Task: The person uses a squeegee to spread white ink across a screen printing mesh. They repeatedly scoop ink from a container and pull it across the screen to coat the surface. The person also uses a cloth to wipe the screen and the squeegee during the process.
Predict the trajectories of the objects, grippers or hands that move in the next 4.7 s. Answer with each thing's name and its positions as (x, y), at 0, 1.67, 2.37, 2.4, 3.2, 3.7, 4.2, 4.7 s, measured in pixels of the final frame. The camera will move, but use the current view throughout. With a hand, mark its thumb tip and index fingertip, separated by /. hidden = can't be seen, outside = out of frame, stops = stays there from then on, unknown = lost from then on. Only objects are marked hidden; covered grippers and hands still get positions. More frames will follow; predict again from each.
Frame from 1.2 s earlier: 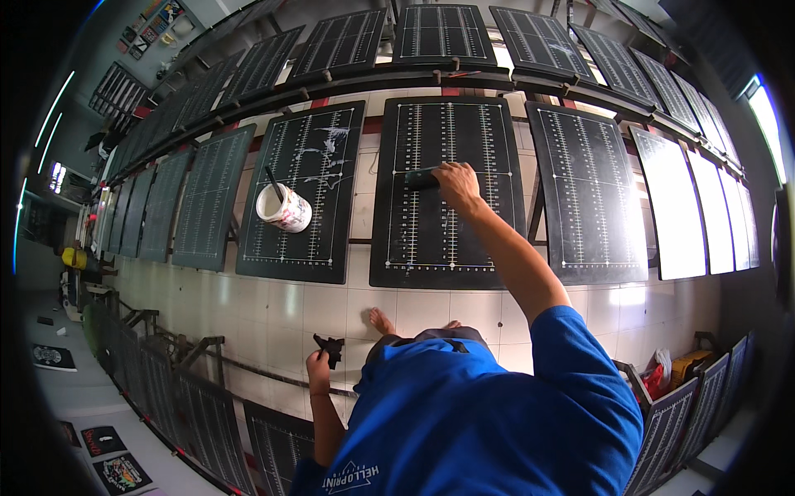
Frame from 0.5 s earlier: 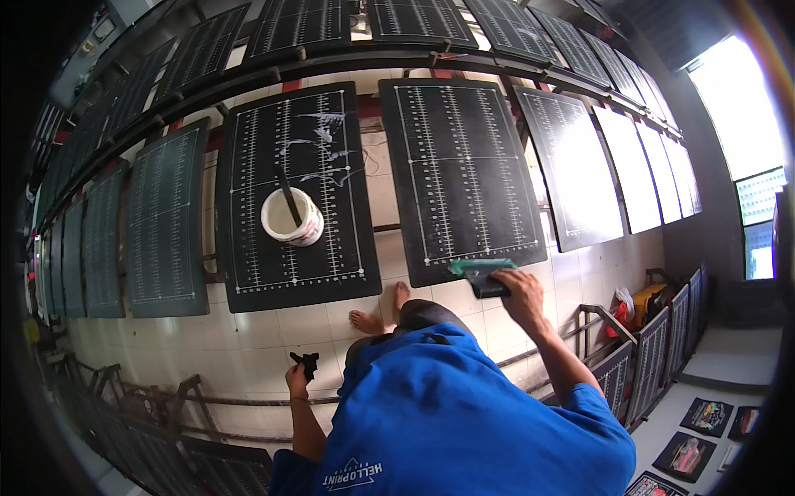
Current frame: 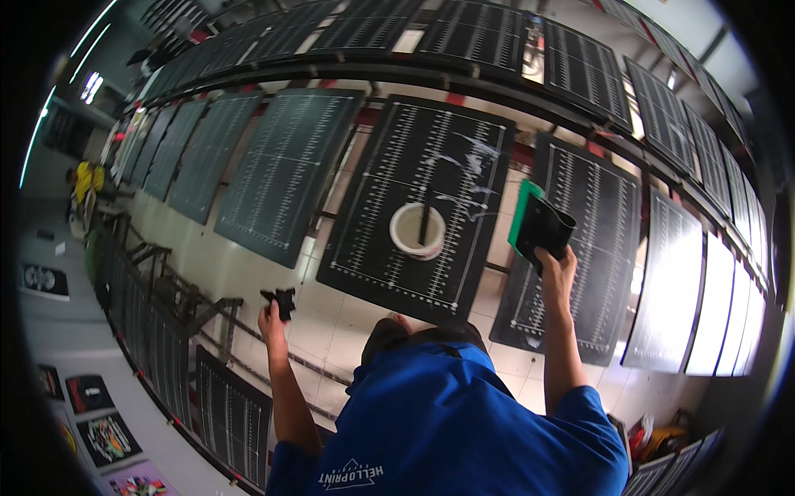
black squeegee with green blade: (540, 227) (438, 295) stops
white ink container: (417, 231) (432, 227) (441, 227) (442, 227) (373, 192) (312, 167) (272, 172) (269, 176)
long black-handled spatula: (425, 216) (456, 218) (468, 236) (467, 233) (429, 211) (449, 187) (409, 231) (372, 247)
black cloth: (281, 301) (256, 194) stops
left hand: (275, 299)/(279, 302) (418, 262)/(414, 219) (429, 256)/(431, 204) (429, 255)/(432, 205) (374, 224)/(358, 183) (325, 202)/(313, 171) (285, 206)/(280, 178) (281, 209)/(281, 179)
right hand: (542, 250)/(544, 241) (473, 205)/(481, 205) (489, 241)/(494, 238) (490, 240)/(494, 236) (476, 220)/(473, 222) (481, 212)/(478, 214) (404, 255)/(409, 245) (365, 288)/(368, 279)

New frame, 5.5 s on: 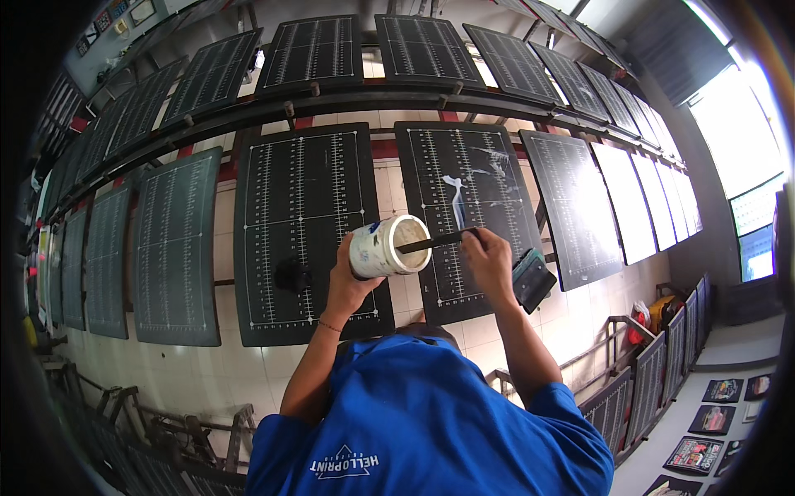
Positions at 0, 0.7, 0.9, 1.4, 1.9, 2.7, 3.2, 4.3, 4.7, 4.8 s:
white ink container: (390, 247) (437, 232) (421, 248) (395, 239) (327, 239) (266, 238) (225, 231) (158, 262) stops
long black-handled spatula: (437, 241) (510, 225) (527, 220) (477, 286) (432, 232) (318, 229) (323, 199) (348, 268) (261, 212) (192, 209)
left hand: (384, 277)/(351, 233) (424, 269)/(389, 236) (411, 286)/(374, 256) (392, 280)/(355, 249) (332, 275)/(298, 231) (284, 267)/(250, 229) (248, 259)/(217, 237) (185, 268)/(167, 268) (191, 280)/(165, 290) (204, 297)/(182, 305)
right hand: (467, 236)/(464, 241) (543, 233)/(539, 239) (548, 234)/(545, 235) (480, 317)/(478, 301) (485, 259)/(483, 247) (339, 222)/(345, 231) (370, 204)/(368, 209) (374, 312)/(365, 296) (299, 226)/(298, 214) (219, 205)/(221, 196)

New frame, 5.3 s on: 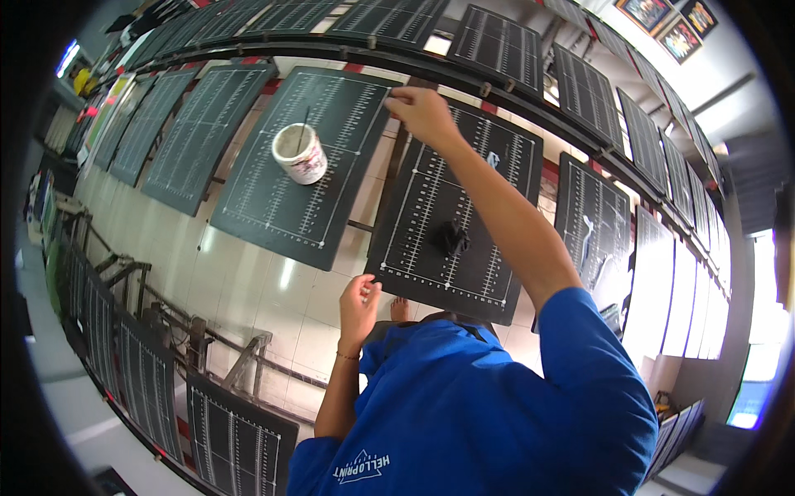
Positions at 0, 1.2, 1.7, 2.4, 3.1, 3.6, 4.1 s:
black squeegee with green blade: (611, 320) (615, 312) (604, 236) (580, 317) (585, 244) (593, 183) (586, 300)
black cloth: (450, 239) (436, 233) (415, 346) (409, 376) (433, 376) (437, 381) (431, 369)
left hand: (380, 285)/(374, 276) (436, 238)/(423, 226) (415, 351)/(406, 347) (409, 373)/(404, 373) (432, 375)/(427, 375) (437, 380)/(432, 381) (430, 367)/(426, 368)
right hand: (391, 107)/(398, 100) (615, 318)/(612, 313) (607, 250)/(611, 242) (581, 334)/(582, 317) (589, 257)/(586, 241) (597, 195)/(595, 193) (591, 317)/(592, 297)

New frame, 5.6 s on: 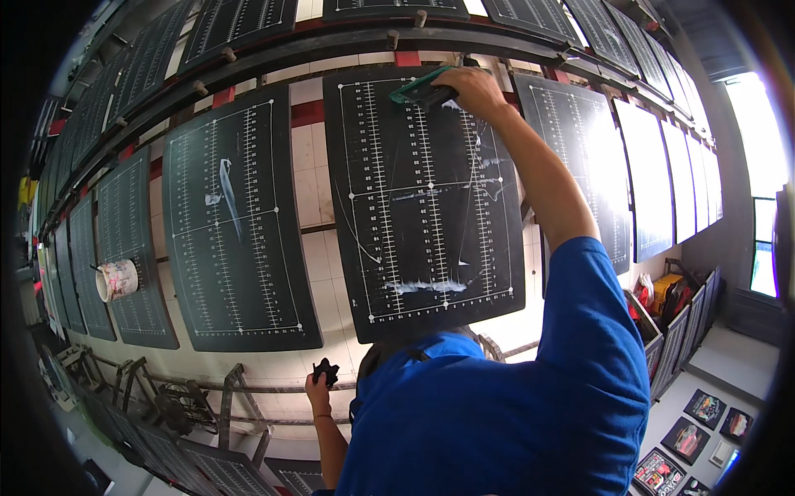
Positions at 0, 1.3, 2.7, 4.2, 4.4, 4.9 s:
black squeegee with green blade: (425, 89) (427, 280) (378, 281) (480, 298) (418, 294) (448, 301)
black cloth: (325, 372) (320, 369) (309, 357) (334, 379) (346, 391) (391, 425)
left hand: (323, 372)/(323, 370) (319, 366)/(318, 366) (308, 356)/(307, 355) (332, 380)/(332, 379) (346, 393)/(344, 390) (395, 427)/(389, 431)
right hand: (459, 92)/(439, 83) (447, 301)/(452, 283) (397, 304)/(406, 292) (504, 303)/(484, 295) (452, 291)/(425, 291) (469, 288)/(449, 298)

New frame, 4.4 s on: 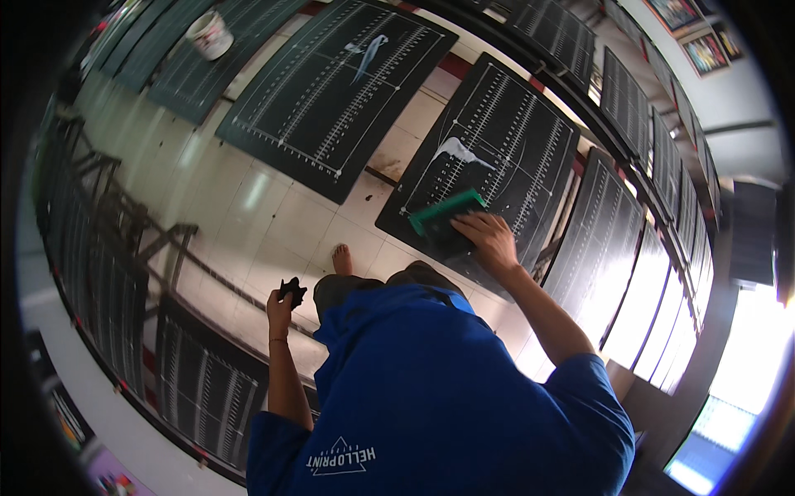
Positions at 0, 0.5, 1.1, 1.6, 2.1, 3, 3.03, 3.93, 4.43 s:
black squeegee with green blade: (448, 223) (467, 246) (505, 265) (484, 245) (501, 255) (465, 228) (456, 219) (521, 268) (507, 266)
black cloth: (292, 293) (310, 353) stops
left hand: (291, 294)/(290, 292) (311, 357)/(303, 358) stops
right hand: (474, 241)/(458, 222) (488, 249)/(471, 242) (529, 266)/(512, 260) (515, 245)/(497, 241) (526, 255)/(508, 250) (495, 228)/(476, 221) (487, 220)/(468, 213) (546, 269)/(529, 268) (533, 268)/(517, 264)

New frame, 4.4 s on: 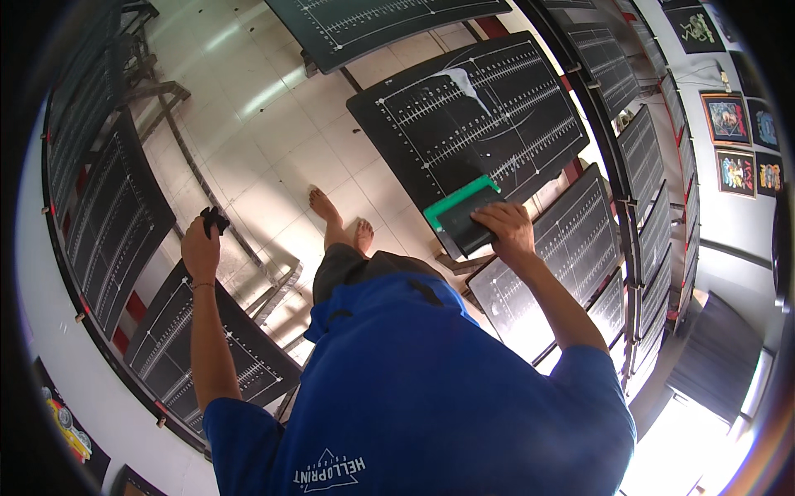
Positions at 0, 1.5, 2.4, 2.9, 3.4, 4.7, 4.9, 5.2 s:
black squeegee with green blade: (465, 215) (437, 234) (551, 138) (436, 127) (515, 102) (398, 161) (387, 125) (494, 69)
black cloth: (215, 221) (242, 150) (224, 134) (238, 122) (225, 133) (231, 133) (234, 119) (220, 124)
left hand: (213, 224)/(205, 226) (245, 146)/(241, 149) (226, 129)/(222, 131) (239, 116)/(236, 120) (227, 129)/(224, 133) (232, 129)/(229, 132) (234, 115)/(231, 119) (221, 120)/(218, 124)
right hand: (492, 231)/(477, 215) (424, 265)/(442, 238) (551, 161)/(558, 145) (420, 158)/(440, 127) (507, 124)/(521, 108) (383, 190)/(403, 158) (378, 154)/(395, 120) (488, 93)/(499, 70)

